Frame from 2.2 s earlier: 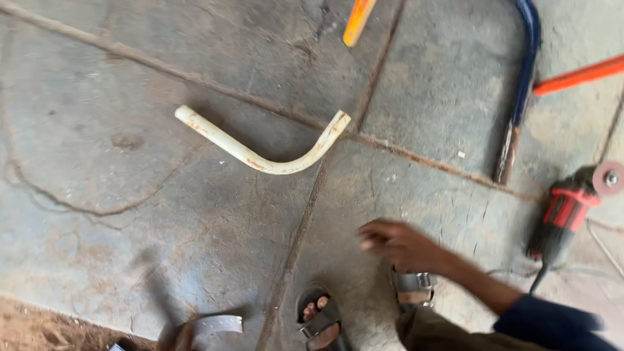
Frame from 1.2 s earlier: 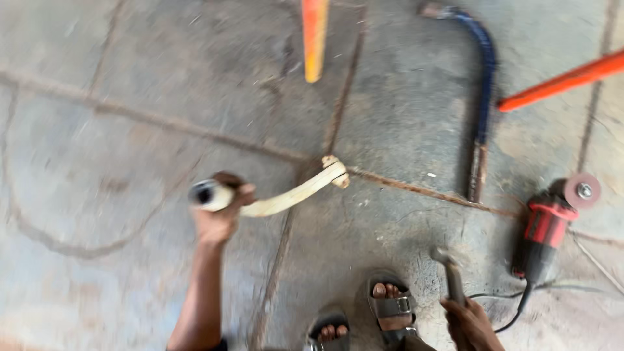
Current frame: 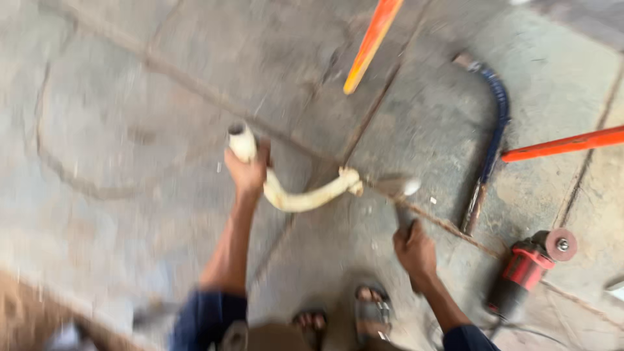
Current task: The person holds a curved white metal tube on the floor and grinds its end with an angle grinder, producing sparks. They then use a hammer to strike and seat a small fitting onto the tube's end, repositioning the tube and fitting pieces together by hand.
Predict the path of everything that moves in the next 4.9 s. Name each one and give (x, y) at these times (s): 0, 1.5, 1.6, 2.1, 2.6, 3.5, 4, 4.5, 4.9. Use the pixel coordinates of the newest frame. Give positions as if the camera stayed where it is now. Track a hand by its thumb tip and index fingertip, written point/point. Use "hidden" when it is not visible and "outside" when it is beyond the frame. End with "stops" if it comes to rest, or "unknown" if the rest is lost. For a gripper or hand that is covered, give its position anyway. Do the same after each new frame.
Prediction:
curved white metal tube: (284, 202) (282, 212) (280, 207) (280, 213) (279, 215) (269, 254) (269, 252) (290, 262) (305, 202)
hammer with dark handle: (406, 222) (391, 226) (413, 242) (396, 226) (488, 235) (466, 260) (444, 261) (427, 270) (442, 290)
left hand: (260, 147)/(246, 149) (228, 159)/(232, 163) (225, 156)/(226, 157) (230, 164)/(232, 165) (227, 169)/(226, 173) (223, 222)/(222, 222) (216, 209)/(214, 211) (231, 197)/(232, 205) (263, 182)/(262, 186)
right hand: (397, 226)/(410, 224) (394, 241)/(403, 235) (406, 249)/(417, 243) (395, 235)/(402, 239) (427, 209)/(449, 195) (415, 262)/(419, 264) (400, 265)/(405, 254) (414, 277)/(422, 287) (428, 295)/(434, 305)

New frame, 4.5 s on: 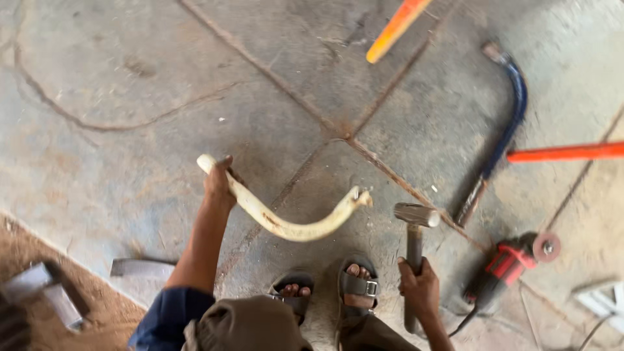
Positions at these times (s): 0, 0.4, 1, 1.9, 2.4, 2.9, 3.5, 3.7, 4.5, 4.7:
curved white metal tube: (281, 228) (304, 170) (294, 187) (287, 188) (254, 238) (332, 183) (326, 188) (328, 202) (291, 204) (299, 218)
hammer with dark handle: (414, 253) (426, 274) (394, 279) (404, 280) (408, 281) (447, 285) (577, 301) (508, 281) (356, 216) (431, 207)
left hand: (229, 153)/(229, 163) (266, 143)/(263, 148) (274, 158)/(273, 164) (272, 157)/(227, 152) (293, 260)/(287, 241) (333, 198)/(335, 178) (324, 205)/(329, 194) (333, 213)/(323, 196) (294, 217)/(287, 208) (302, 223)/(298, 212)
right hand: (401, 259)/(406, 269) (411, 277)/(415, 286) (387, 285)/(399, 288) (395, 284)/(409, 283) (402, 284)/(405, 297) (441, 291)/(434, 293) (562, 322)/(525, 300) (500, 291)/(481, 287) (353, 217)/(347, 224) (425, 214)/(412, 217)

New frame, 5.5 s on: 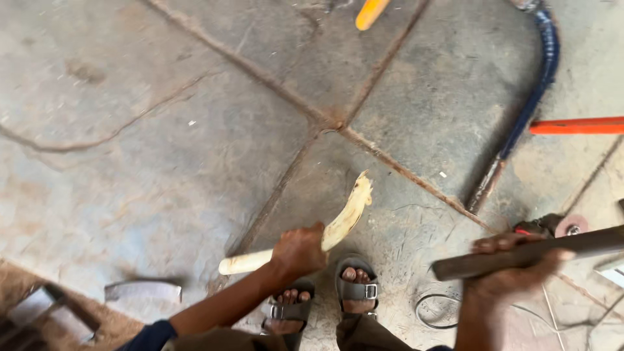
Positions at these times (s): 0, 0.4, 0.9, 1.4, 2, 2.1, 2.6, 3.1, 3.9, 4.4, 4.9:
curved white metal tube: (317, 246) (315, 248) (302, 248) (322, 259) (324, 253) (321, 257) (315, 252) (307, 261) (305, 262) (313, 258) (311, 256)
hammer with dark handle: (541, 251) (461, 221) (351, 217) (535, 268) (581, 276) (591, 295) (469, 221) (371, 241) (368, 231) (372, 226) (452, 225)
left hand: (323, 253)/(318, 237) (324, 253)/(319, 237) (315, 245)/(308, 234) (332, 263)/(327, 249) (331, 263)/(327, 245) (332, 264)/(326, 249) (324, 260)/(320, 247) (321, 269)/(315, 253) (312, 259)/(308, 248) (315, 263)/(314, 252) (326, 258)/(322, 247)
right hand: (543, 247)/(500, 240) (468, 232)/(448, 236) (365, 213)/(347, 227) (556, 262)/(527, 251) (585, 243)/(557, 246) (612, 275)/(574, 262) (492, 238)/(466, 223) (379, 238)/(367, 246) (367, 230)/(361, 243) (372, 225)/(372, 230) (446, 233)/(433, 236)

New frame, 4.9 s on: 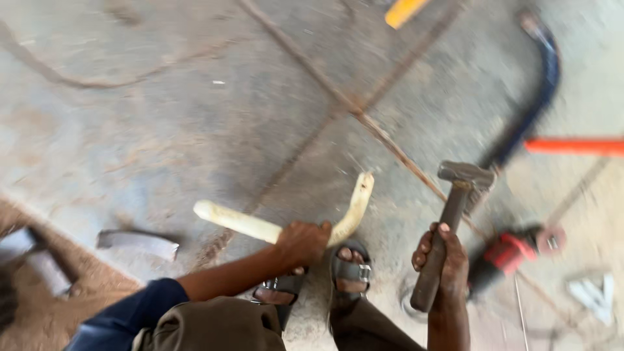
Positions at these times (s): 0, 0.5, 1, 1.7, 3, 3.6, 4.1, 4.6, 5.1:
curved white metal tube: (307, 239) (303, 216) (302, 221) (284, 221) (287, 226) (288, 183) (280, 115) (317, 110) (280, 103)
hammer with dark handle: (449, 222) (438, 271) (429, 259) (447, 251) (429, 233) (414, 255) (408, 270) (406, 273) (405, 266)
left hand: (322, 243)/(319, 232) (310, 233)/(313, 228) (310, 235)/(312, 229) (292, 228)/(291, 221) (295, 236)/(296, 227) (302, 196)/(305, 176) (283, 131)/(285, 112) (283, 152)/(281, 107) (152, 30)/(180, 41)
right hand: (442, 228)/(429, 231) (418, 287)/(430, 286) (414, 274)/(417, 279) (424, 270)/(426, 267) (406, 251)/(405, 254) (402, 260)/(401, 270) (396, 273)/(396, 280) (394, 275)/(394, 283) (396, 265)/(392, 280)

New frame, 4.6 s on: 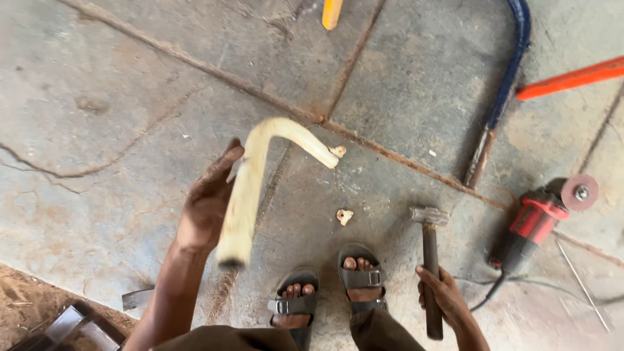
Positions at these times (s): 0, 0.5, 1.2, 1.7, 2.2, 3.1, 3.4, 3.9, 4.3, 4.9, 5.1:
curved white metal tube: (261, 137) (235, 138) (251, 141) (249, 139) (263, 149) (238, 134) (242, 127) (238, 138) (263, 158) (235, 149) (235, 149)
hammer with dark handle: (431, 263) (428, 256) (414, 213) (439, 201) (415, 224) (431, 210) (440, 204) (579, 213) (413, 210) (388, 206) (385, 203)
left hand: (233, 188)/(232, 143) (95, 117)/(126, 116) (200, 113)/(203, 125) (219, 107)/(221, 119) (239, 111)/(227, 117) (195, 112)/(196, 117) (192, 120)/(198, 123) (184, 136)/(191, 137) (242, 121)/(232, 127) (208, 160)/(206, 160) (197, 157)/(199, 155)
right hand: (418, 268)/(422, 276) (418, 257)/(419, 274) (407, 231)/(418, 240) (431, 224)/(448, 222) (409, 239)/(427, 238) (415, 229)/(438, 229) (416, 216)/(434, 209) (504, 207)/(507, 206) (411, 235)/(429, 235) (386, 220)/(404, 218) (383, 220)/(401, 220)

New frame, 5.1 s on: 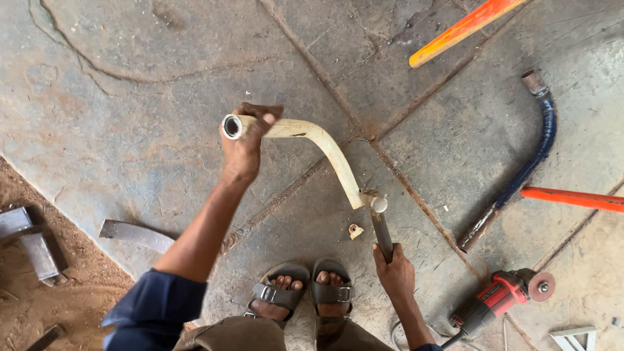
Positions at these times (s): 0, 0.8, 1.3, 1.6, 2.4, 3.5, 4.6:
curved white metal tube: (304, 130) (312, 133) (302, 154) (307, 127) (320, 125) (317, 113) (312, 119)
hammer with dark handle: (382, 234) (550, 326) (441, 259) (426, 253) (399, 240) (426, 238) (407, 256)
left hand: (269, 120)/(268, 119) (276, 129)/(275, 130) (242, 143)/(240, 139) (228, 116)/(221, 112) (263, 145)/(246, 127) (256, 123)/(255, 108) (233, 152)/(231, 142)
right hand: (375, 248)/(389, 254) (505, 296)/(504, 280) (426, 271)/(421, 279) (411, 265)/(413, 274) (391, 253)/(397, 263) (418, 242)/(411, 250) (406, 258)/(392, 268)

